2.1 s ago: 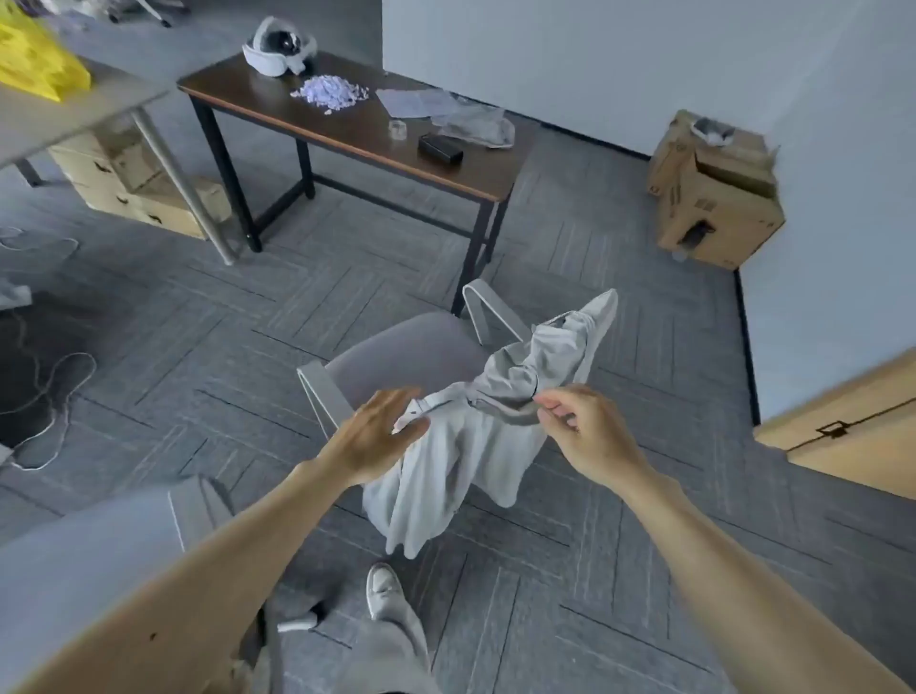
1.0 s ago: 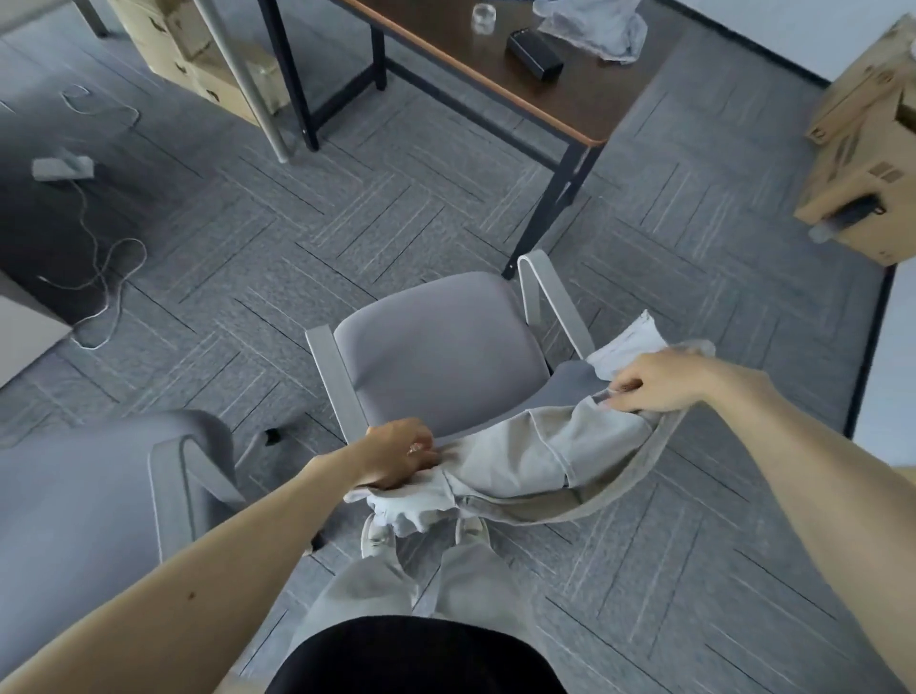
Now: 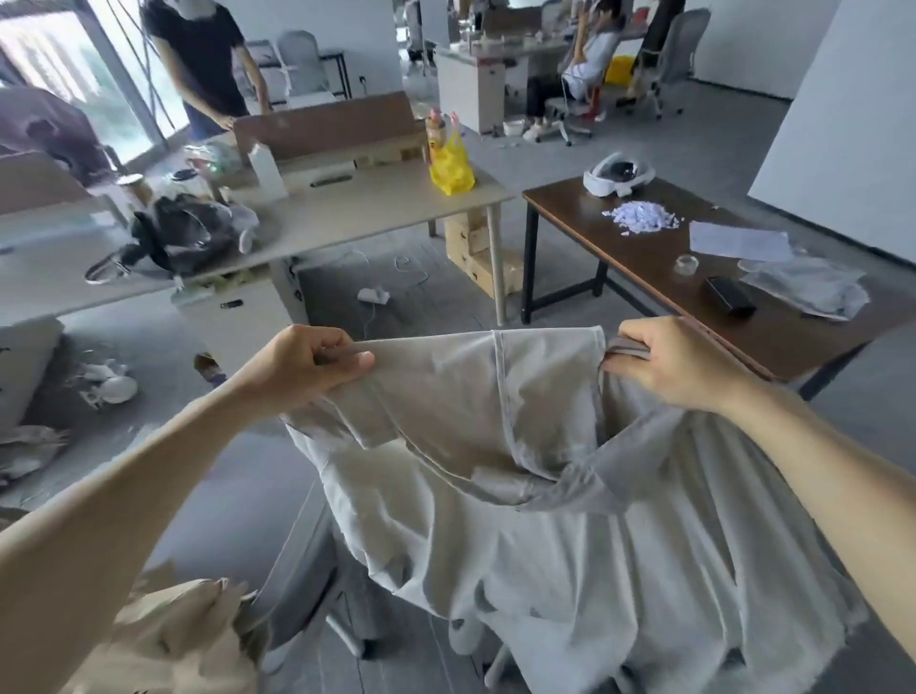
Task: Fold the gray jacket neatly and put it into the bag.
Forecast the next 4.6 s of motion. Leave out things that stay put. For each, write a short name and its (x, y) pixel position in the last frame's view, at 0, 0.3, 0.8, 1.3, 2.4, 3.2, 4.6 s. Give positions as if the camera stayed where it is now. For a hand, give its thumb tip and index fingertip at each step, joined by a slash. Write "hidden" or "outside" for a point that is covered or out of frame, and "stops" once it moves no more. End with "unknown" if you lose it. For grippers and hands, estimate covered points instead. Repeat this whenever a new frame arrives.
light gray hooded jacket: (572, 508) (402, 480) outside outside outside outside outside
left hand: (370, 359)/(353, 376) (65, 310)/(52, 342) unknown
right hand: (598, 363)/(646, 366) (432, 272)/(494, 285) unknown

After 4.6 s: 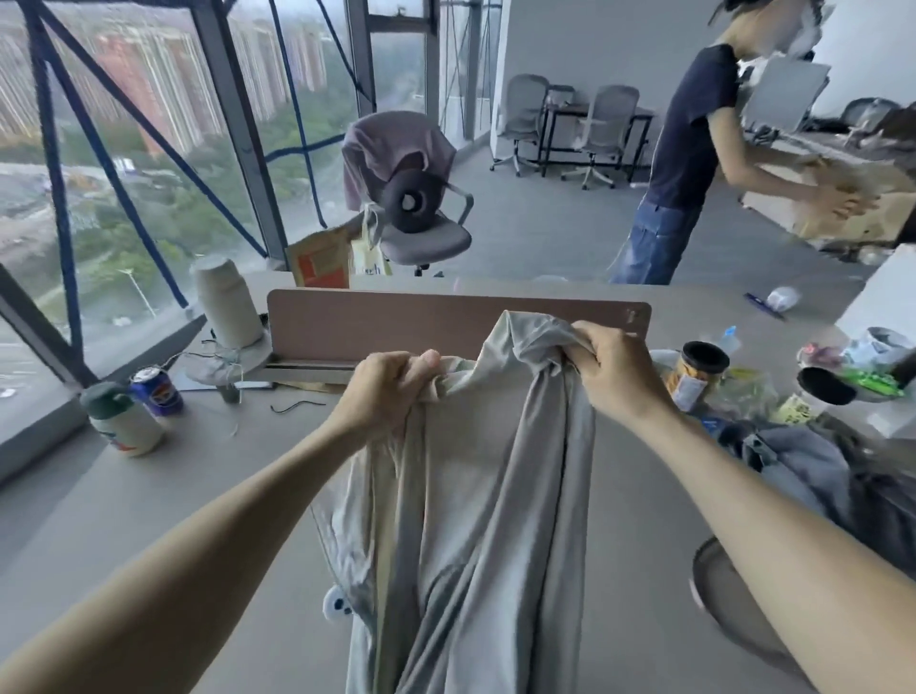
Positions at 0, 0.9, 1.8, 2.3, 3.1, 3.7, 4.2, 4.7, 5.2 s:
light gray hooded jacket: (479, 515) (557, 451) (527, 522) (519, 538) (525, 551) (546, 545) (549, 533) (542, 539) (538, 540)
left hand: (440, 357)/(402, 390) (486, 352)/(481, 343) (450, 582)/(428, 577) (442, 679)/(400, 656) (444, 533)/(446, 534) (506, 596)/(498, 591) (623, 568)/(619, 575) (579, 594)/(576, 576) (550, 616)/(536, 594)
right hand: (561, 340)/(555, 351) (601, 338)/(600, 347) (610, 531)/(604, 508) (576, 649)/(569, 619) outside/(608, 685) (642, 605)/(638, 599) (665, 599)/(638, 582) (594, 615)/(580, 631) (548, 618)/(545, 626)

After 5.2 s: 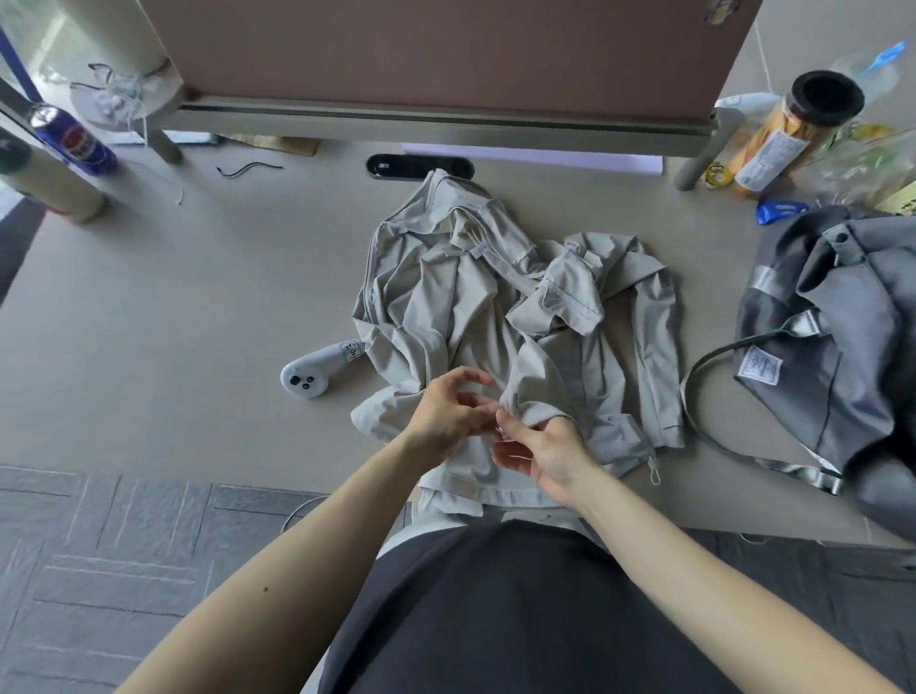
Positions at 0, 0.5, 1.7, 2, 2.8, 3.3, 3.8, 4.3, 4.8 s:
left hand: (501, 411)/(491, 389) (387, 445)/(373, 460) (468, 431)/(471, 431) (479, 417)/(483, 421) (494, 413)/(491, 412) (490, 406)/(487, 406) (492, 406)/(487, 408) (492, 401)/(486, 408) (496, 413)/(495, 419)
right hand: (496, 414)/(492, 420) (474, 447)/(474, 451) (488, 434)/(480, 427) (497, 415)/(498, 420) (497, 431)/(494, 422) (500, 420)/(494, 414) stops

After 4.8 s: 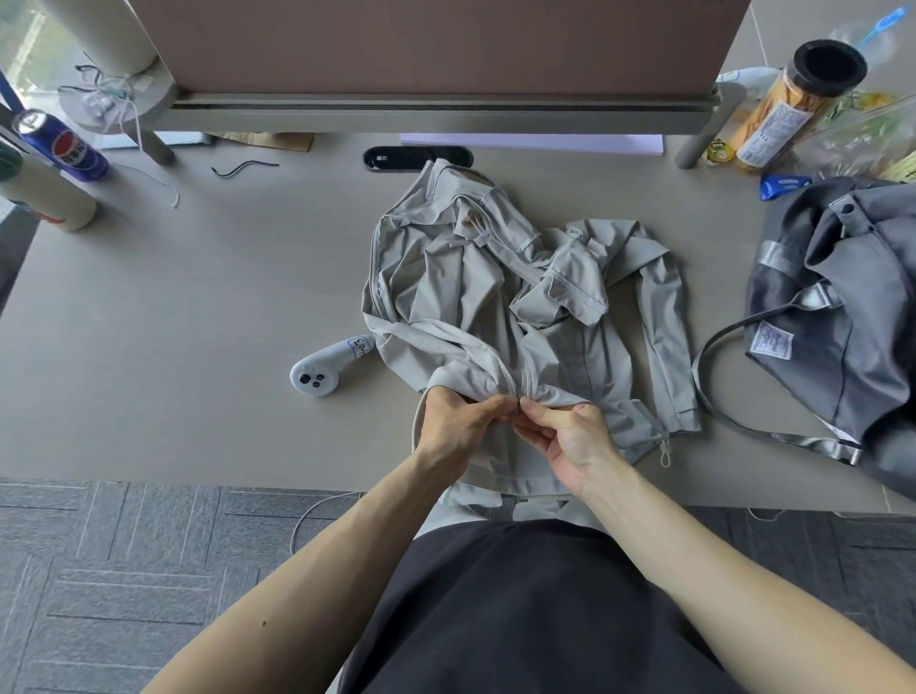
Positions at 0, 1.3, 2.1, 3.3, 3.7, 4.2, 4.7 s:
light gray hooded jacket: (508, 326) (511, 325) (513, 323) (529, 343) (539, 333) (540, 311) (533, 311)
left hand: (514, 400)/(513, 406) (512, 410)/(508, 416) (503, 434)/(489, 430) (520, 341)/(482, 358) (515, 334)/(483, 354) (517, 250)/(494, 270) (511, 248)/(492, 255)
right hand: (518, 405)/(515, 403) (514, 400)/(513, 401) (520, 387)/(518, 382) (522, 297)/(519, 294) (534, 241)/(530, 239) (525, 223)/(522, 222) (518, 217)/(517, 213)

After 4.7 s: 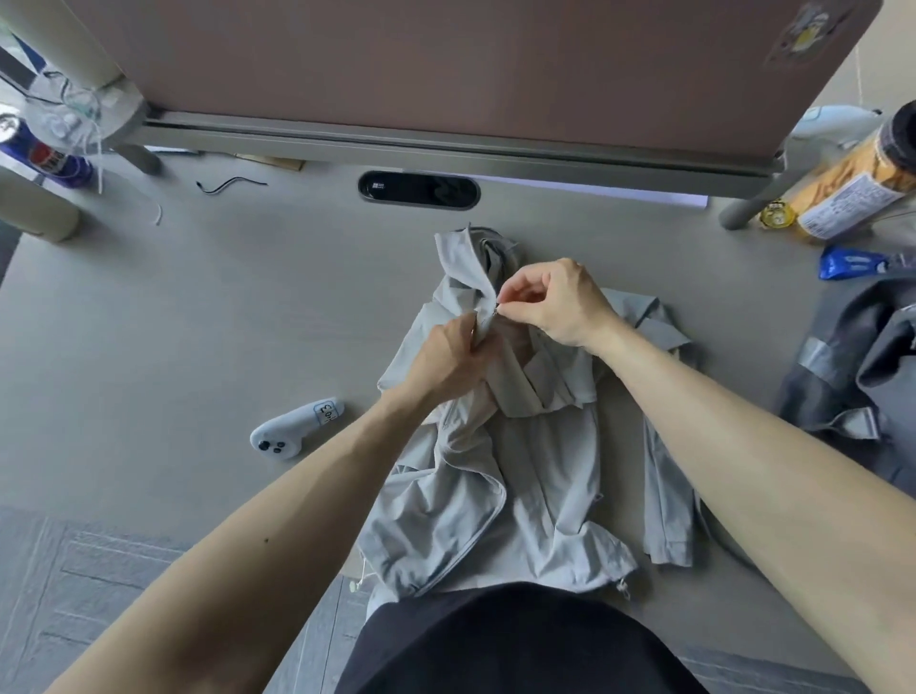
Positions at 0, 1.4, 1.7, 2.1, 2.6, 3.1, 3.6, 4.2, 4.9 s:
light gray hooded jacket: (508, 422) (521, 396) stops
left hand: (493, 339)/(469, 348) (475, 379)/(455, 386) (473, 373)/(455, 387) (486, 373)/(466, 387) (493, 366)/(467, 383) (507, 362)/(477, 384) (489, 377)/(458, 396) (501, 352)/(497, 354) (508, 314)/(495, 331)
right hand: (504, 309)/(503, 305) (524, 319)/(560, 286) (583, 332)/(588, 335) (623, 250)/(621, 266) (542, 303)/(545, 305) (504, 345)/(510, 353) (543, 293)/(546, 300) (553, 303)/(542, 282) (524, 316)/(540, 330)

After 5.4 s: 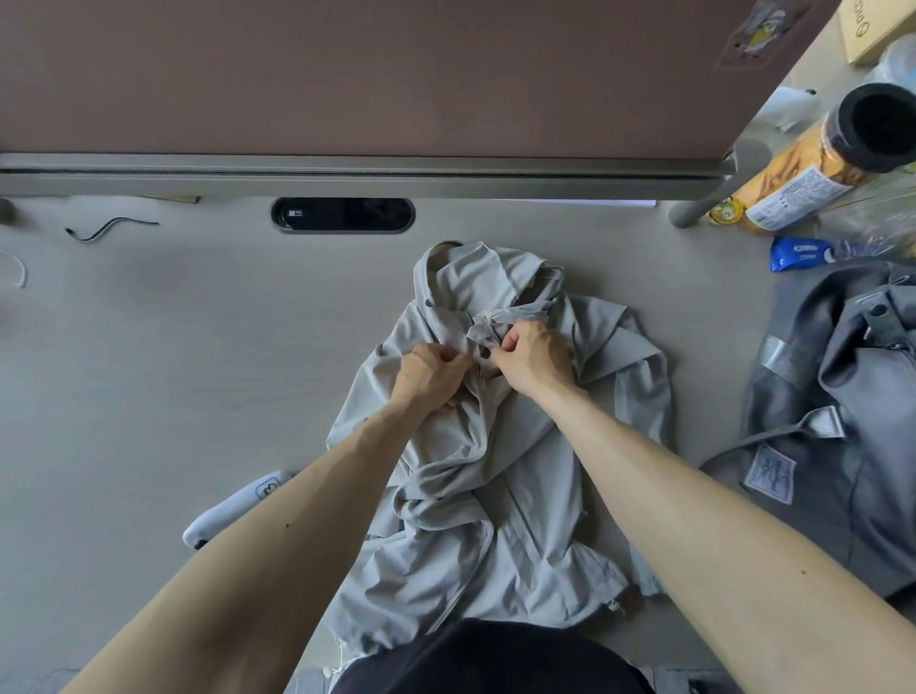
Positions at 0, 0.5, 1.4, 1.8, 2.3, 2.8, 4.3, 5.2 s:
light gray hooded jacket: (494, 451) (491, 446) (482, 444) (486, 449) (489, 449) (488, 448) (470, 468) (430, 505)
white VR controller: (233, 509) (233, 509) (233, 509) (233, 509) (233, 509) (233, 509) (177, 505) (90, 540)
left hand: (469, 357)/(462, 379) (459, 350)/(450, 366) (460, 313)/(448, 327) (479, 398)/(461, 398) (476, 397)/(454, 418) (460, 421)/(445, 430) (268, 497)/(261, 491) (240, 469)/(248, 473)
right hand: (495, 348)/(502, 355) (514, 344)/(515, 337) (474, 317)/(486, 302) (462, 352)/(499, 379) (467, 356)/(491, 381) (484, 302)/(486, 299) (423, 570)/(450, 486) (440, 551)/(459, 535)

